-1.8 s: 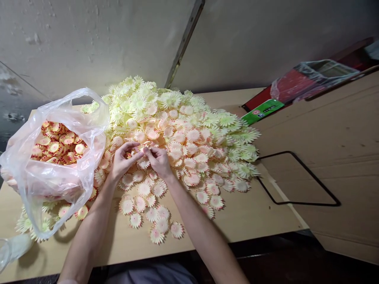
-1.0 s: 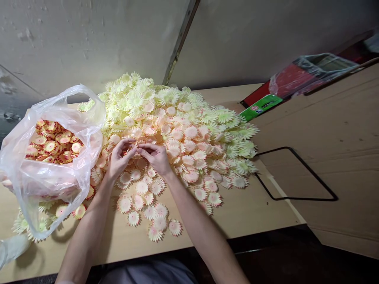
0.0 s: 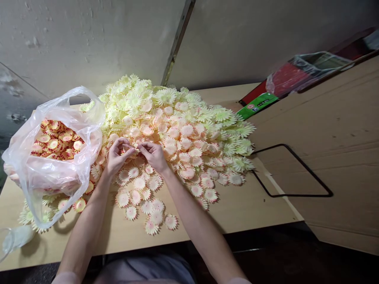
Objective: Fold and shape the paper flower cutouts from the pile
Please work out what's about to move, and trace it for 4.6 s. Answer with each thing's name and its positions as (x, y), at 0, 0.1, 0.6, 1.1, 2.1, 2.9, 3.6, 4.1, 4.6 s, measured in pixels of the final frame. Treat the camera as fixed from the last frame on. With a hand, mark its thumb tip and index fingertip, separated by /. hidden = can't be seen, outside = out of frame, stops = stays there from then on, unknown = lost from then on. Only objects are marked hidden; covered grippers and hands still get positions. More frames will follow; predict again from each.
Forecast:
pale pink paper flower cutouts: (136, 147) (136, 146) (147, 139) (133, 148) (137, 146) (138, 144) hidden hidden hidden
left hand: (135, 151)/(128, 145) (134, 150)/(128, 144) (130, 147)/(123, 146) (130, 149)/(124, 134) (139, 154)/(137, 142) (134, 147)/(134, 141) (153, 157)/(154, 143) (64, 147)/(64, 138) (54, 141)/(50, 132)
right hand: (138, 147)/(137, 150) (138, 147)/(137, 150) (152, 135)/(150, 142) (140, 147)/(141, 151) (138, 147)/(137, 147) (142, 145)/(140, 147) outside/(160, 279) unknown

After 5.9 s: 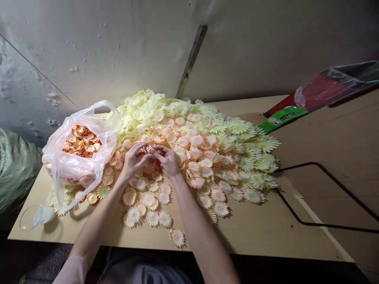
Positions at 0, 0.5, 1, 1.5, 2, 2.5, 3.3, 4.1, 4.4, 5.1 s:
left hand: (150, 154)/(149, 144) (148, 156)/(146, 145) (144, 156)/(148, 146) (147, 157)/(150, 145) (144, 156)/(148, 147) (149, 160)/(152, 145) (143, 155)/(141, 159) (144, 154)/(143, 144) (144, 155)/(143, 146) (146, 158)/(146, 143)
right hand: (152, 150)/(154, 148) (156, 146)/(156, 147) (151, 153)/(148, 150) (152, 150)/(148, 153) (150, 151)/(147, 151) (149, 153)/(145, 151) (148, 153)/(150, 154) (149, 154)/(145, 152) (148, 152)/(145, 151) (148, 153)/(148, 148)

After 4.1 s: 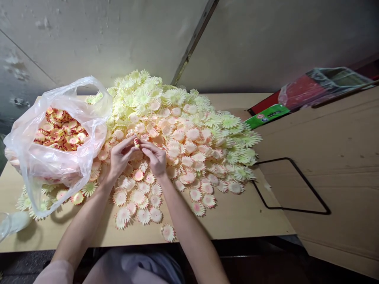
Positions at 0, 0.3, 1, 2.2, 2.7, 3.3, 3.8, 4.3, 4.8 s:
left hand: (137, 149)/(136, 137) (137, 150)/(136, 139) (138, 153)/(139, 136) (135, 150)/(136, 144) (138, 149)/(134, 139) (137, 152)/(136, 144) (139, 153)/(137, 141) (135, 151)/(134, 148) (135, 150)/(134, 148)

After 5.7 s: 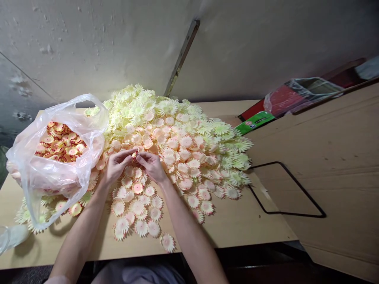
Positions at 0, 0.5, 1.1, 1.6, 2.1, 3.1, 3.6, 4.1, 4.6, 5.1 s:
left hand: (132, 158)/(135, 150) (134, 158)/(136, 152) (135, 161)/(135, 151) (134, 161)/(135, 152) (131, 156)/(131, 149) (130, 155)/(130, 149) (129, 154)/(128, 153) (134, 159)/(137, 154) (128, 155)/(125, 156) (129, 154)/(126, 151)

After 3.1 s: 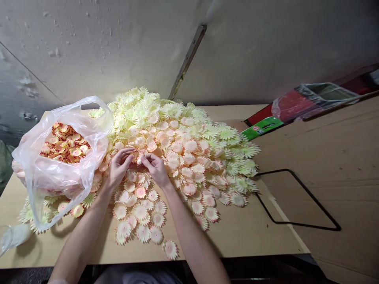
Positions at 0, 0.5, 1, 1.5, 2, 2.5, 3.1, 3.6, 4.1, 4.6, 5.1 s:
left hand: (134, 157)/(133, 151) (133, 157)/(131, 156) (138, 161)/(140, 157) (131, 157)/(128, 158) (133, 157)/(130, 153) (138, 159)/(138, 156) (137, 159)/(138, 157) (136, 158)/(138, 160) (136, 159)/(136, 159) (129, 154)/(130, 158) (133, 156)/(134, 158)

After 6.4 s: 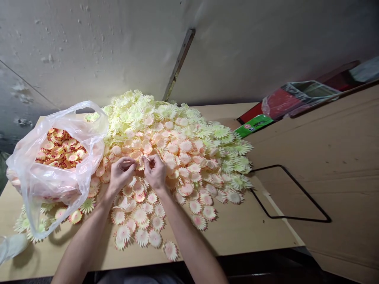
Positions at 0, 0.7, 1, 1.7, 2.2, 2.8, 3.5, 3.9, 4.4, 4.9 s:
left hand: (137, 165)/(135, 163) (140, 166)/(140, 171) (139, 167)/(140, 171) (137, 163)/(136, 159) (131, 161)/(130, 156) (141, 169)/(137, 165) (134, 162)/(132, 168) (137, 164)/(134, 167) (139, 165)/(133, 164) (131, 160)/(129, 165)
right hand: (144, 158)/(146, 164) (141, 159)/(144, 165) (148, 152)/(152, 160) (140, 162)/(137, 157) (160, 149)/(157, 156) (140, 158)/(141, 153) (137, 166)/(136, 158) (138, 162)/(136, 152) (139, 161)/(142, 156) (137, 164)/(137, 161)

